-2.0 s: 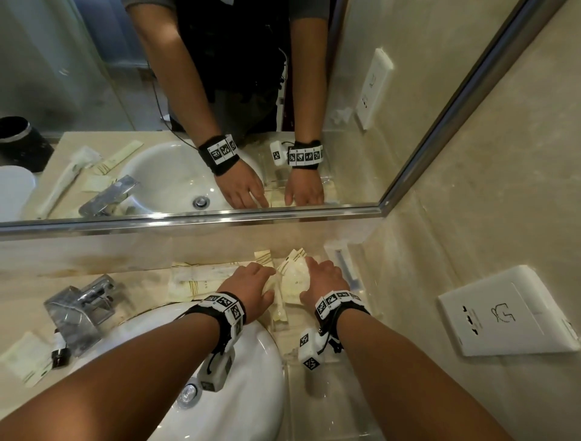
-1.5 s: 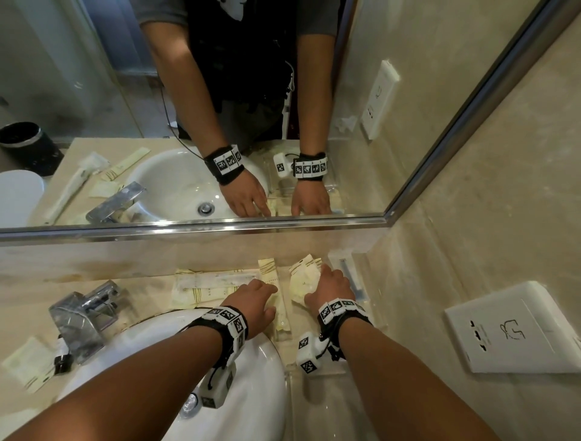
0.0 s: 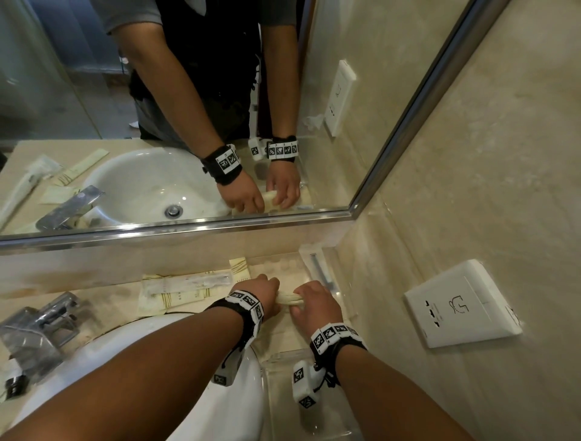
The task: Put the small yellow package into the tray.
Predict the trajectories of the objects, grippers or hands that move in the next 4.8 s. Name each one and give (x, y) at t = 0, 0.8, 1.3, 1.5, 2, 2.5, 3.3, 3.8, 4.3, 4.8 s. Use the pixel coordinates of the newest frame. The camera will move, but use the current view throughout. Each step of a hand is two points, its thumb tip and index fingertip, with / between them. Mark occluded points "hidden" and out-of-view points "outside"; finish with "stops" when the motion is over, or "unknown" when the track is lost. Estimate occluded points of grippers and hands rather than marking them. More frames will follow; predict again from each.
stack of small yellow packets: (289, 298) (291, 300) (290, 302) (287, 304) (292, 302) (293, 319) (294, 389) (297, 387) (288, 384) (269, 387)
left hand: (279, 304)/(271, 287) (279, 302)/(283, 286) (279, 304)/(283, 290) (270, 302)/(276, 291) (274, 301)/(277, 292) (273, 326)/(274, 316) (269, 426)/(284, 400) (273, 432)/(287, 409) (269, 434)/(273, 407) (222, 407)/(225, 375)
right hand: (293, 304)/(295, 293) (292, 304)/(294, 289) (291, 306)/(292, 293) (298, 311)/(295, 295) (295, 310)/(295, 285) (299, 325)/(298, 307) (305, 384)/(311, 390) (310, 390)/(316, 378) (302, 401)/(302, 383) (276, 382)/(272, 368)

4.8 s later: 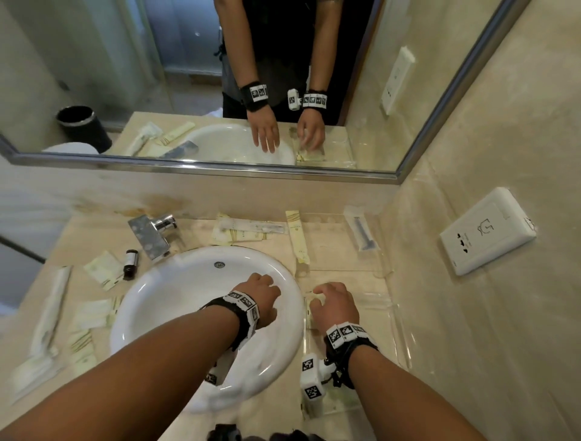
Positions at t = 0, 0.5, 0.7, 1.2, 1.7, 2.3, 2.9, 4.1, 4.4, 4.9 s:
small yellow striped packet: (248, 235) (248, 235) (248, 235) (248, 235) (248, 235) (248, 235) hidden (256, 234) (252, 230) (237, 240)
left hand: (274, 308)/(276, 290) (228, 274)/(227, 256) (227, 262)/(226, 247) (223, 244)/(220, 234) (221, 243)/(221, 241) (214, 233)/(216, 242) (209, 242)/(214, 241) (217, 236)/(212, 245) (213, 235)/(211, 241) (224, 236)/(227, 235)
right hand: (317, 300)/(314, 292) (256, 270)/(256, 259) (248, 260)/(248, 249) (237, 252)/(235, 240) (239, 257)/(241, 240) (249, 243)/(253, 236) (230, 244)/(229, 238) (247, 246)/(255, 240) (254, 232)/(257, 239) (236, 237)/(235, 235)

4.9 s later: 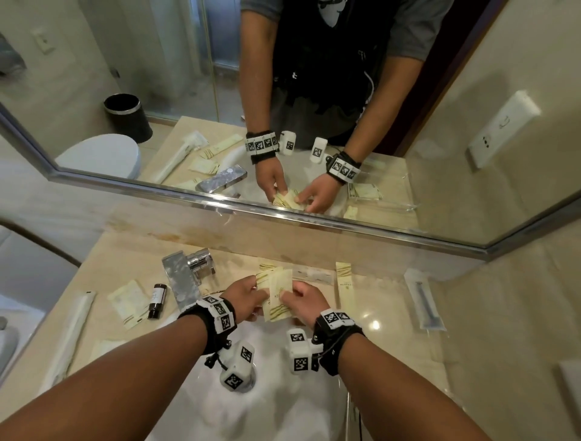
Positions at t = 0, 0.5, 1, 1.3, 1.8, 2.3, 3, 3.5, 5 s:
small yellow striped packet: (270, 286) (277, 285) (287, 283) (284, 283) (283, 284) (281, 285) (279, 282) (303, 301) (412, 416)
small yellow striped packet: (280, 295) (283, 289) (290, 285) (286, 286) (284, 290) (282, 288) (280, 284) (305, 302) (414, 418)
left hand: (267, 291)/(271, 290) (271, 295)/(258, 263) (281, 286)/(277, 280) (272, 288)/(280, 281) (259, 289)/(264, 283) (263, 287)/(269, 278) (265, 285)/(267, 284) (289, 309)/(290, 309) (371, 432)/(376, 429)
right hand: (281, 295)/(279, 288) (294, 292)/(292, 283) (296, 286)/(299, 276) (289, 290)/(291, 270) (297, 296)/(296, 279) (294, 291)/(290, 282) (285, 284)/(282, 280) (311, 307)/(307, 288) (438, 417)/(448, 399)

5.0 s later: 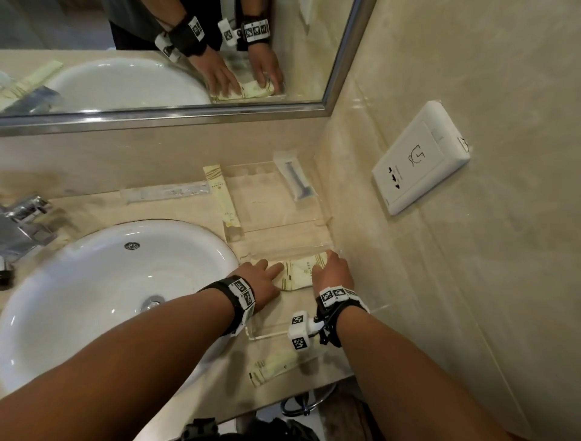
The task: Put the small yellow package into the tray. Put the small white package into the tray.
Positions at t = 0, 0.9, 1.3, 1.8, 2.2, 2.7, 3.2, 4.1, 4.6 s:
stack of small yellow packets: (258, 270) (265, 268) (264, 273) (270, 273) (263, 272) stops
left hand: (263, 296)/(271, 293) (260, 300)/(269, 292) (259, 309)/(271, 295) (254, 302)/(269, 290) (227, 297)/(236, 275) (72, 344)/(75, 316) outside outside outside
right hand: (320, 265)/(329, 250) (308, 294)/(308, 291) (303, 297)/(302, 291) (300, 294)/(297, 290) (293, 284)/(289, 272) (158, 289)/(151, 281) (40, 343)/(35, 341) outside outside

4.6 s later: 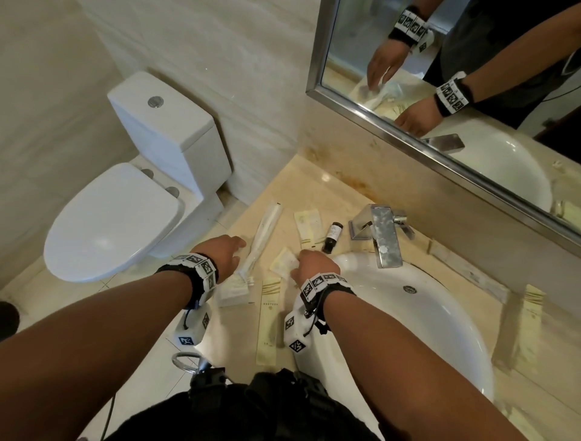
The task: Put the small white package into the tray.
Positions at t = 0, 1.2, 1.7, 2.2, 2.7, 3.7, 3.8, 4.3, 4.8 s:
pale yellow and white sachet: (285, 264) (294, 230) (289, 239) (281, 247) (281, 253) (326, 272) (328, 281) (388, 309) (474, 377)
pale yellow and white sachet: (309, 228) (302, 219) (287, 230) (278, 249) (278, 255) (323, 274) (327, 282) (387, 310) (471, 377)
small white packet: (234, 291) (234, 291) (234, 291) (236, 294) (242, 296) (286, 304) (290, 313) (350, 331) (413, 385)
left hand: (237, 253)/(243, 239) (238, 260)/(239, 243) (231, 278)/(232, 256) (233, 289)/(230, 267) (235, 291)/(234, 282) (296, 267)/(295, 276) (323, 278)/(313, 264) (386, 316)/(385, 289) (456, 351)/(474, 347)
right hand: (299, 268)/(301, 263) (309, 244)/(310, 236) (300, 248)/(304, 243) (293, 252)/(293, 235) (290, 257)/(295, 249) (327, 277)/(333, 261) (330, 282)/(337, 276) (391, 317)/(399, 314) (464, 386)/(484, 354)

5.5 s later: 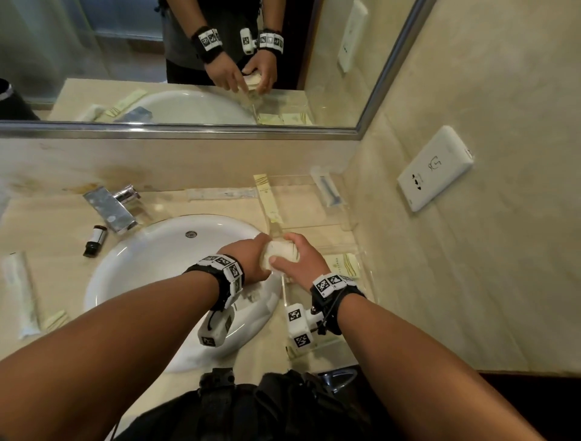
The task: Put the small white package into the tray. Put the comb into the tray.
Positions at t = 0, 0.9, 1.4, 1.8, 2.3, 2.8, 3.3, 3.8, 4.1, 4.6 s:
pale yellow and white sachet: (280, 253) (321, 267) (340, 261) (333, 261) (353, 256) (353, 256) (353, 256) (331, 259) (329, 259) (324, 256)
pale yellow and white sachet: (280, 255) (321, 269) (340, 262) (333, 263) (353, 256) (353, 256) (353, 256) (333, 257) (331, 257) hidden
small white packet: (251, 294) (297, 303) (294, 285) (295, 276) (301, 265) (305, 260) (308, 264) (306, 262) (310, 262) (302, 258)
left hand: (271, 266)/(268, 240) (315, 283)/(310, 252) (305, 254)/(294, 249) (304, 247)/(294, 247) (299, 233)/(297, 238) (285, 262)/(289, 252) (295, 286)/(306, 272) (292, 290)/(303, 277) (300, 278)/(306, 264) (290, 223)/(292, 206)
right hand: (271, 258)/(281, 236) (330, 272)/(323, 248) (355, 263)/(355, 239) (345, 261)/(349, 244) (313, 255)/(320, 255) (319, 259)/(314, 255) (316, 263)/(313, 251) (326, 275)/(323, 262) (329, 262)/(327, 253) (325, 221)/(324, 206)

